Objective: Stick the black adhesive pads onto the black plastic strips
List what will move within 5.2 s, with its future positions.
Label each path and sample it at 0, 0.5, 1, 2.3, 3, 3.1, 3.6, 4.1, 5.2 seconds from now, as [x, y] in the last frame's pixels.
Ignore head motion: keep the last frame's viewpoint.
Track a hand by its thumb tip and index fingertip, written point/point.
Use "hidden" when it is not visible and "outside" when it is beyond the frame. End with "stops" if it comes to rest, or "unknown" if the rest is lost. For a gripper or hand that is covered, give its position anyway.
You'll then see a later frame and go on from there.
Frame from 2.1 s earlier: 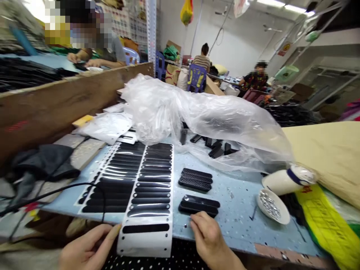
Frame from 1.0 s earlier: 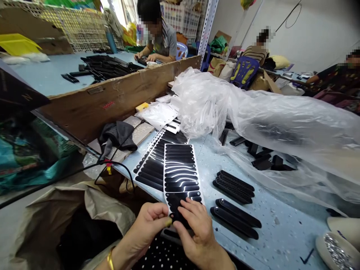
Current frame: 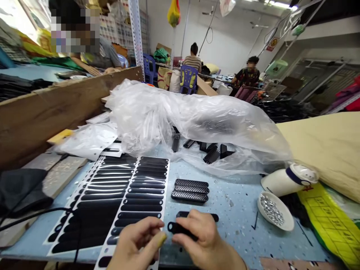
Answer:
black adhesive pad: [183, 230] [199, 207] [203, 195] [192, 198] stops
left hand: [166, 232]/[163, 233] [179, 202]/[176, 206] [176, 197]/[176, 196] [175, 200]/[179, 200] stops
right hand: [175, 233]/[172, 225] [212, 211]/[207, 207] [208, 198]/[206, 196] [200, 199]/[198, 197] stops

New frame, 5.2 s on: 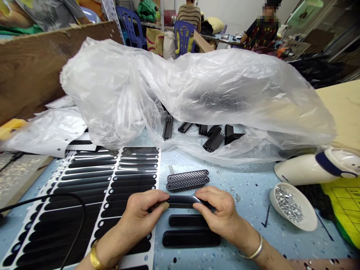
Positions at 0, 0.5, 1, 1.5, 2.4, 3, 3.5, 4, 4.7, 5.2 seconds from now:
black adhesive pad: [184, 200] [185, 199] [185, 199] [186, 200] [186, 199] [186, 199] [185, 199] [190, 197] [200, 198] [204, 197]
black plastic lattice strip: [184, 204] [185, 203] [185, 204] [186, 205] [186, 205] [186, 204] [185, 203] [190, 202] [200, 202] [204, 201]
left hand: [166, 202]/[171, 201] [166, 203]/[175, 203] [166, 201]/[173, 197] [165, 201]/[168, 198] [173, 192]/[169, 203] [172, 193]/[171, 203] [173, 193]/[171, 203] [174, 194]/[171, 202] [194, 209]/[206, 213] [199, 202]/[211, 201]
right hand: [197, 202]/[193, 199] [196, 203]/[193, 197] [199, 203]/[193, 196] [198, 204]/[193, 199] [198, 204]/[192, 200] [198, 205]/[193, 198] [203, 205]/[192, 197] [220, 193]/[216, 199] [216, 206]/[211, 197] [216, 207]/[212, 195]

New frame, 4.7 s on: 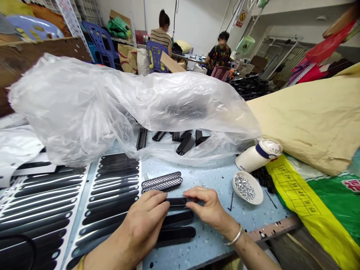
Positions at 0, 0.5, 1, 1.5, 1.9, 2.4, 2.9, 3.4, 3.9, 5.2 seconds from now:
white backing sheet of black pads: [109, 204] [109, 204] [109, 204] [109, 204] [109, 204] [109, 204] [96, 250] outside outside [101, 215]
black adhesive pad: [174, 201] [180, 199] [181, 198] [181, 199] [181, 199] [165, 211] stops
black adhesive pad: hidden hidden hidden hidden hidden hidden outside outside outside [189, 185]
black plastic lattice strip: [174, 205] [180, 202] [180, 202] [180, 202] [180, 203] [166, 214] stops
left hand: [164, 209]/[174, 209] [171, 203]/[182, 199] [172, 204]/[184, 198] [171, 203]/[184, 199] [171, 204]/[183, 202] [161, 207]/[172, 199] outside outside outside outside/[107, 246]
right hand: [187, 203]/[182, 196] [187, 205]/[184, 195] [186, 202]/[181, 195] [186, 202]/[181, 197] [186, 202]/[181, 201] [191, 218]/[179, 214] outside outside outside [186, 188]/[185, 192]

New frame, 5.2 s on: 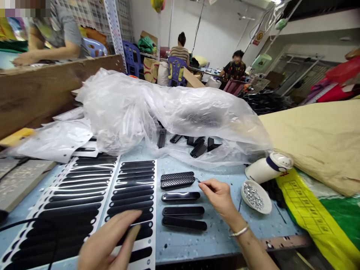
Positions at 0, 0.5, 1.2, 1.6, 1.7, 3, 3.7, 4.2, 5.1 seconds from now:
black adhesive pad: [201, 184] [199, 193] [185, 183] [196, 185] [195, 187] [176, 189] stops
black plastic lattice strip: [178, 183] [178, 183] [178, 183] [175, 188] [174, 188] [176, 192] stops
left hand: [137, 231]/[140, 214] [169, 197]/[169, 197] [172, 184]/[170, 184] [165, 189]/[166, 187] [165, 190]/[166, 187] [162, 190]/[167, 188] [164, 188]/[170, 184] [163, 189]/[166, 186] [163, 189]/[165, 188]
right hand: [200, 184]/[199, 188] [195, 193]/[194, 195] [196, 185]/[193, 183] [195, 184]/[193, 183] [196, 186]/[194, 185] [180, 189]/[178, 189] [181, 189]/[178, 189] stops

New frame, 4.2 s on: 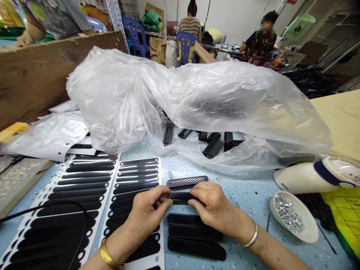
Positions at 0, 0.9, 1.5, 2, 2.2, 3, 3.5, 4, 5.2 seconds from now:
black adhesive pad: [184, 196] [184, 196] [183, 195] [185, 196] [186, 196] [194, 196] [194, 199] [203, 200] [206, 201]
black plastic lattice strip: [184, 201] [184, 201] [183, 201] [185, 201] [186, 202] [193, 200] [193, 204] [203, 205] [206, 206]
left hand: [168, 199]/[172, 195] [169, 198]/[171, 196] [170, 199]/[175, 199] [169, 202]/[181, 197] [169, 202]/[180, 196] [172, 200]/[179, 196] [172, 201]/[178, 198] [194, 204]/[204, 204] [197, 204]/[207, 204]
right hand: [191, 200]/[189, 202] [191, 200]/[189, 203] [191, 200]/[191, 204] [191, 202]/[189, 201] [193, 201]/[189, 195] [212, 188]/[202, 187] [216, 193]/[210, 197] [216, 202]/[209, 194] [217, 204]/[213, 196]

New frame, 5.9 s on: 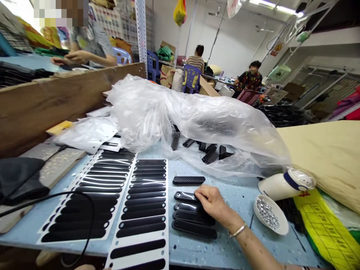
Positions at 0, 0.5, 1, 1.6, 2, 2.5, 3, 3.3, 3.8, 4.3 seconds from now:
white backing sheet of black pads: [144, 210] [136, 234] [132, 249] [136, 240] [139, 231] [141, 192] stops
black adhesive pad: hidden hidden [117, 269] [126, 264] [175, 207] [193, 184] [191, 178] [187, 177] [191, 173] [187, 180]
black plastic lattice strip: [189, 181] [189, 181] [189, 181] [189, 181] [189, 181] [189, 181] [189, 181] [189, 181] [186, 181] [187, 188]
right hand: [196, 191]/[194, 199] outside/[127, 252] outside [127, 268]/[112, 269] [177, 189]/[170, 193] [190, 185]/[186, 182] [190, 180]/[187, 178] [196, 179]/[192, 178] [197, 175]/[194, 175] [196, 181]/[193, 182]

